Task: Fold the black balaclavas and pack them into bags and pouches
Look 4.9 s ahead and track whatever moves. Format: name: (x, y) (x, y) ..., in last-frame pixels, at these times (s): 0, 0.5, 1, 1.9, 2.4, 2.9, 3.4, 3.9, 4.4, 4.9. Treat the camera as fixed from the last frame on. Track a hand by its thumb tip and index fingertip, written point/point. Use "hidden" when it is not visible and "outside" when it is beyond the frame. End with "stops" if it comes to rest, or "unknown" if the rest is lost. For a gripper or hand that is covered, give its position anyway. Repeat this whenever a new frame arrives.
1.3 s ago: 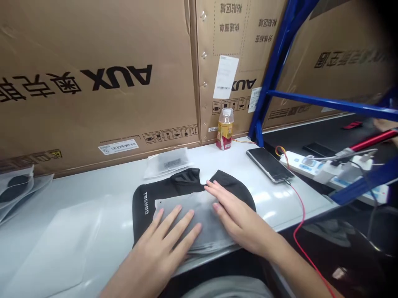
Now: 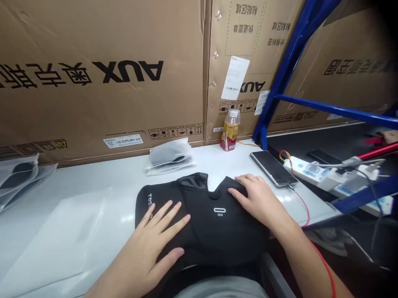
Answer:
black balaclava with white logo: (199, 223) (194, 229) (188, 230) (190, 229) (194, 229) (194, 215) (197, 216) (201, 217) (183, 217) (185, 213)
left hand: (177, 248)/(189, 219) (177, 249)/(188, 219) (144, 206)/(151, 192) (146, 213)/(157, 210) (132, 279)/(157, 263) (162, 213)/(171, 194) (186, 220)/(190, 198) (192, 219)/(190, 197) (219, 217)/(220, 195) (183, 220)/(191, 198)
right hand: (232, 187)/(233, 180) (225, 227)/(236, 235) (225, 228)/(229, 226) (208, 199)/(205, 198) (257, 247)/(234, 234) (228, 200)/(219, 190) (208, 209)/(198, 193) (248, 207)/(249, 194) (226, 200)/(218, 186) (201, 232)/(190, 204)

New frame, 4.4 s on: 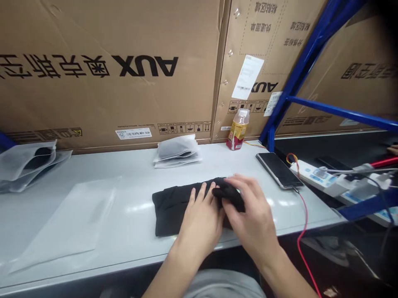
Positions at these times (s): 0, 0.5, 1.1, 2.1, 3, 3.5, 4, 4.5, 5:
black balaclava with white logo: (190, 207) (192, 204) (186, 206) (197, 194) (199, 209) (202, 219) (201, 219) (213, 203) (205, 216)
frosted zip bag: (72, 222) (72, 222) (72, 222) (72, 222) (72, 222) (72, 222) (119, 213) (170, 222) (159, 227)
left hand: (223, 211)/(225, 191) (190, 210)/(198, 191) (206, 217)/(206, 193) (188, 230)/(197, 212) (199, 214)/(201, 191) (146, 201)/(143, 183) (138, 216)/(131, 224) (174, 229)/(161, 240) (168, 203)/(158, 219)
right hand: (232, 195)/(225, 180) (206, 223)/(197, 196) (218, 204)/(214, 180) (202, 200)/(204, 188) (204, 204)/(199, 188) (207, 213)/(205, 194) (208, 212)/(204, 192) (191, 230)/(180, 226) (191, 265)/(189, 208)

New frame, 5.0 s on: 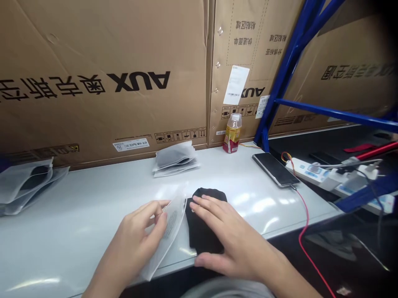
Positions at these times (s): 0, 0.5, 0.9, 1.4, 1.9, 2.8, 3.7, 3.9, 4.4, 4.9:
black balaclava with white logo: (206, 222) (231, 224) (207, 226) (203, 236) (200, 226) (201, 216) (190, 247) (192, 243) (198, 219) (195, 206)
frosted zip bag: (163, 236) (179, 237) (175, 236) (169, 243) (168, 243) (155, 230) (179, 212) (175, 212) (184, 203) (187, 205)
left hand: (170, 212)/(161, 229) (187, 213)/(184, 227) (183, 209)/(180, 224) (183, 210)/(182, 223) (185, 218)/(189, 198) (186, 211)/(185, 190) (180, 229)/(190, 209) (196, 265)/(191, 210) (172, 237)/(198, 208) (169, 227)/(196, 208)
right hand: (197, 273)/(191, 214) (239, 235)/(230, 203) (230, 248)/(201, 209) (218, 263)/(184, 231) (196, 266)/(178, 223) (183, 246)/(169, 220) (204, 275)/(186, 224) (207, 258)/(187, 222) (221, 223)/(201, 212) (213, 221)/(206, 206)

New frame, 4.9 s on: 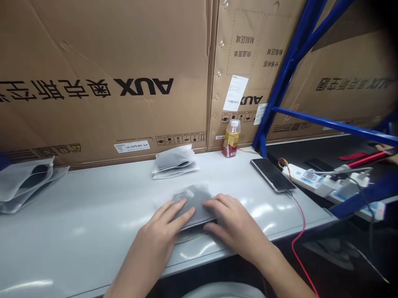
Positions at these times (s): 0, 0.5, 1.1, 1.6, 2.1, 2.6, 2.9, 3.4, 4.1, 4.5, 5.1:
black balaclava with white logo: (194, 209) (190, 208) (188, 208) (193, 206) (193, 209) (190, 217) (190, 219) (194, 247) (173, 146) (173, 158) (173, 158)
frosted zip bag: (187, 207) (187, 208) (185, 208) (190, 206) (191, 210) (187, 217) (186, 219) (194, 246) (174, 142) (172, 156) (172, 156)
left hand: (168, 229)/(194, 211) (182, 242)/(193, 220) (186, 229)/(196, 221) (181, 215)/(189, 195) (184, 216)/(190, 195) (195, 211)/(198, 190) (195, 214)/(198, 194) (202, 267)/(208, 236) (167, 155)/(176, 140) (189, 204)/(191, 176) (191, 248)/(194, 213)
right hand: (210, 224)/(204, 209) (220, 218)/(211, 215) (215, 214)/(213, 224) (173, 243)/(174, 251) (237, 208)/(235, 213) (193, 207)/(191, 189) (196, 209)/(193, 191) (217, 210)/(210, 193) (218, 208)/(214, 190) (217, 211)/(212, 196) (200, 234)/(193, 208)

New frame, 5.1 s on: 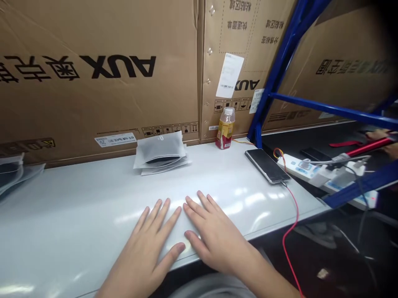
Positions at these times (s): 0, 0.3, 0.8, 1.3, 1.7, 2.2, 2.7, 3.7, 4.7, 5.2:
black balaclava with white logo: (161, 152) (161, 152) (161, 152) (161, 152) (161, 149) (161, 222) (164, 226) (169, 219) (195, 196) (185, 197)
frosted zip bag: (160, 150) (160, 150) (160, 150) (160, 150) (161, 147) (161, 223) (163, 231) (153, 223) (82, 233) (36, 240)
left hand: (179, 248)/(182, 211) (179, 247)/(182, 211) (179, 247)/(182, 210) (164, 205)/(167, 181) (142, 158)/(155, 151) (177, 246)/(183, 214) (159, 251)/(177, 223) (158, 240)/(148, 201) unknown
right hand: (187, 233)/(182, 206) (187, 235)/(180, 207) (187, 234)/(180, 206) (186, 234)/(180, 207) (187, 234)/(181, 207) (192, 228)/(185, 212) (170, 270)/(174, 275) (168, 224)/(172, 222) (187, 216)/(184, 192) (217, 180)/(218, 160)

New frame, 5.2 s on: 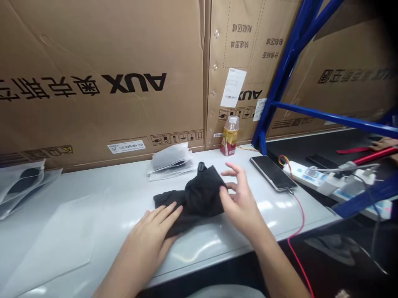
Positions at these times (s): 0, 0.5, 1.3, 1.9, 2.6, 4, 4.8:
black balaclava with white logo: (193, 203) (193, 201) (193, 219) (196, 220) (196, 224) stops
frosted zip bag: (171, 158) (171, 158) (171, 158) (171, 158) (169, 162) (173, 232) (176, 227)
folded black balaclava: (172, 162) (172, 162) (172, 162) (172, 162) (172, 163) (172, 236) (186, 229)
left hand: (169, 233)/(180, 207) (147, 222)/(163, 214) (158, 282)/(171, 214) (183, 227)/(183, 188) (157, 173)/(156, 167) (159, 278)/(162, 285) (150, 258)/(180, 231)
right hand: (224, 187)/(224, 167) (235, 196)/(223, 175) (229, 200)/(226, 187) (207, 213)/(209, 189) (210, 212)/(209, 191) (209, 195)/(209, 198) (189, 232)/(180, 209)

